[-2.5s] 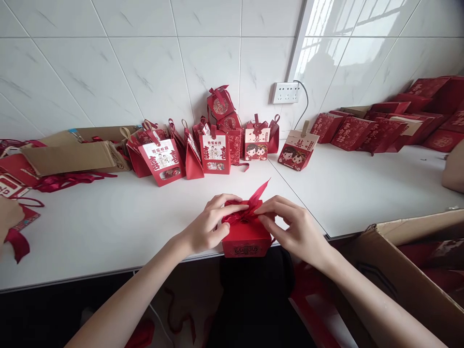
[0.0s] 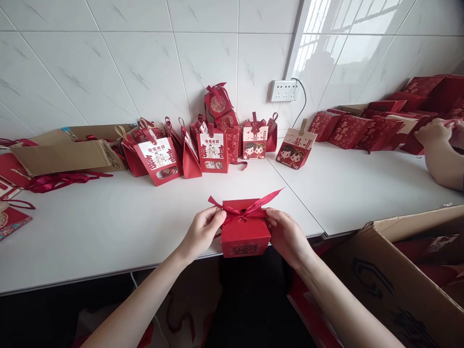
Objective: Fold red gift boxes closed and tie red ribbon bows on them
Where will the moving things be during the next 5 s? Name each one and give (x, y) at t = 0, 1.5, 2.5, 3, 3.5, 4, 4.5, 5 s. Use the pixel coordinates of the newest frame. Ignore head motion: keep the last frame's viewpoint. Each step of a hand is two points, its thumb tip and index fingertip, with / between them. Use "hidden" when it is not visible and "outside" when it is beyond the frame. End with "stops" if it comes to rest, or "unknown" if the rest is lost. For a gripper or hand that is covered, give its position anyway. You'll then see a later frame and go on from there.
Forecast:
red gift box with cord handles: (244, 230) (242, 227) (239, 222) (225, 228) (227, 231) (227, 226) (231, 233) (230, 235)
red satin ribbon: (243, 213) (240, 206) (229, 127) (224, 137) (225, 206) (233, 208) (226, 219) (231, 218)
left hand: (226, 211)/(227, 224) (224, 191)/(220, 198) (226, 53)/(226, 79) (226, 80)/(220, 83) (131, 96)/(124, 82) (221, 205)/(221, 204) (220, 216)/(204, 237) (215, 223)/(200, 235)
right hand: (265, 208)/(277, 225) (252, 180)/(255, 187) (214, 63)/(232, 87) (220, 85)/(233, 102) (313, 111)/(302, 133) (233, 216)/(241, 206) (241, 226)/(257, 229) (249, 224)/(254, 229)

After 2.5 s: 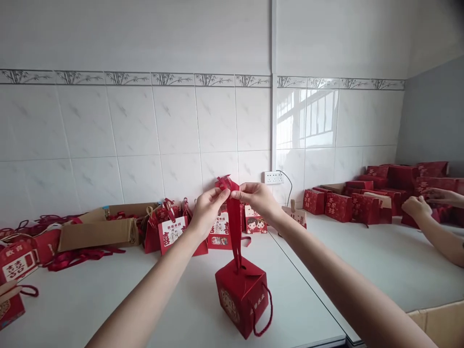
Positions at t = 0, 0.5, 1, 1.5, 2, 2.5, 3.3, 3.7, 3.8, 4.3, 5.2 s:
red gift box with cord handles: (242, 297) (232, 303) (233, 305) (235, 314) (239, 321) (237, 322) (242, 323) (253, 328) (254, 329) stops
red satin ribbon: (234, 220) (231, 226) (232, 280) (240, 290) (233, 302) (238, 300) (241, 302) (241, 307) (241, 306) (237, 299) (243, 297)
left hand: (232, 190)/(232, 195) (232, 200)/(229, 196) (183, 203)/(182, 197) (229, 285)/(229, 284) (228, 296)/(212, 325) (224, 305)/(208, 323) (220, 306)/(207, 333) (233, 304)/(224, 330) (231, 303)/(222, 326) (228, 312)/(230, 312) (248, 280)/(244, 284)
right hand: (227, 194)/(236, 198) (229, 201)/(236, 204) (270, 221)/(273, 226) (241, 299)/(248, 288) (247, 310)/(265, 318) (253, 306)/(262, 318) (265, 306)/(282, 315) (250, 294)/(251, 303) (245, 291)/(246, 299) (250, 293)/(244, 299) (249, 301)/(250, 282)

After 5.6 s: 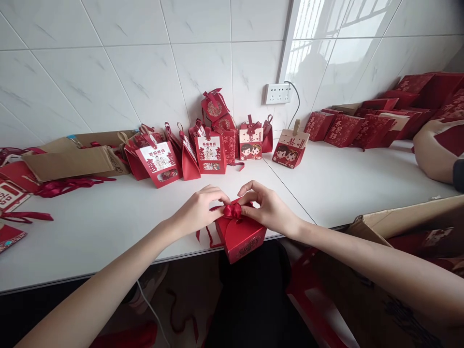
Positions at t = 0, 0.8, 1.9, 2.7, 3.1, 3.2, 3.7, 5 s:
red gift box with cord handles: (241, 233) (243, 235) (241, 238) (241, 235) (240, 244) (239, 241) (236, 221) (239, 228)
red satin ribbon: (232, 210) (238, 207) (238, 210) (238, 219) (243, 240) (243, 235) (239, 208) (237, 212)
left hand: (228, 207)/(229, 209) (239, 206)/(239, 216) (235, 205)/(236, 218) (220, 220)/(218, 232) (228, 224)/(225, 232) (227, 215)/(226, 223) (225, 203)/(223, 214) (220, 214)/(232, 211)
right hand: (236, 209)/(241, 199) (246, 205)/(245, 208) (244, 211)/(248, 216) (264, 219)/(268, 222) (253, 235)/(276, 253) (251, 234)/(268, 243) (248, 195)/(248, 196) (228, 199)/(230, 203)

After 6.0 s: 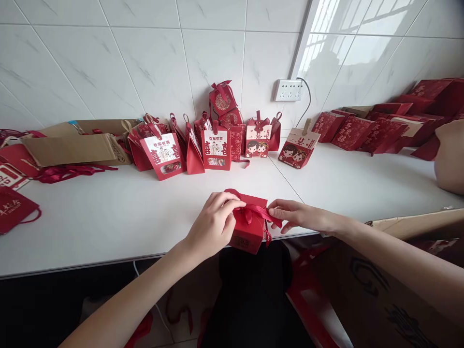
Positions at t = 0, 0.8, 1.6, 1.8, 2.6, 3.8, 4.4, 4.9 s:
left hand: (228, 211)/(246, 206) (230, 210)/(251, 197) (242, 214)/(246, 192) (242, 214)/(246, 192) (241, 214)/(247, 192) (241, 210)/(245, 192) (234, 207)/(227, 219) (229, 206)/(220, 220)
right hand: (265, 212)/(268, 221) (252, 188)/(256, 190) (253, 213)/(261, 219) (260, 205)/(261, 210) (256, 206)/(267, 218) (255, 210)/(267, 211) (255, 202)/(265, 212) (262, 200)/(270, 211)

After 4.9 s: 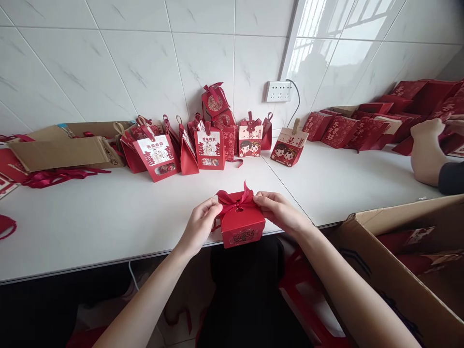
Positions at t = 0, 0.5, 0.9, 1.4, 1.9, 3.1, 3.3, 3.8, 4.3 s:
red gift box with cord handles: (241, 221) (241, 222) (241, 219) (237, 209) (234, 210) (238, 216) (238, 216) (236, 212) (236, 211)
red satin ribbon: (238, 204) (240, 206) (241, 204) (233, 196) (232, 198) (233, 204) (232, 203) (224, 202) (232, 204)
left hand: (222, 204)/(213, 217) (222, 206)/(214, 218) (233, 220)/(219, 201) (202, 196)/(199, 193) (223, 216)/(226, 204) (232, 279)/(237, 282) (198, 206)/(197, 215) (219, 199)/(219, 197) (222, 194)/(221, 192)
right hand: (252, 196)/(261, 207) (259, 200)/(268, 211) (274, 194)/(261, 197) (278, 218)/(278, 236) (247, 238)/(249, 206) (246, 235)/(247, 187) (253, 243)/(254, 186) (237, 228)/(220, 214) (235, 232)/(228, 219)

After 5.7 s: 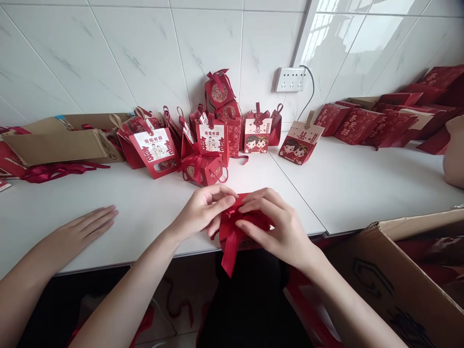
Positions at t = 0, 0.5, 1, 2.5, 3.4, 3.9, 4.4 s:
red satin ribbon: (233, 214) (232, 212) (231, 210) (240, 210) (243, 212) stops
left hand: (237, 197)/(235, 201) (230, 203)/(229, 206) (224, 212)/(225, 207) (228, 206)/(226, 207) (246, 209)/(241, 214) (246, 210)/(250, 213) (244, 208)/(243, 212)
right hand: (241, 221)/(240, 216) (237, 212)/(232, 209) (244, 211)/(234, 207) (251, 258)/(233, 252) (282, 249)/(269, 234) (268, 222)/(280, 243) (262, 242)/(275, 265)

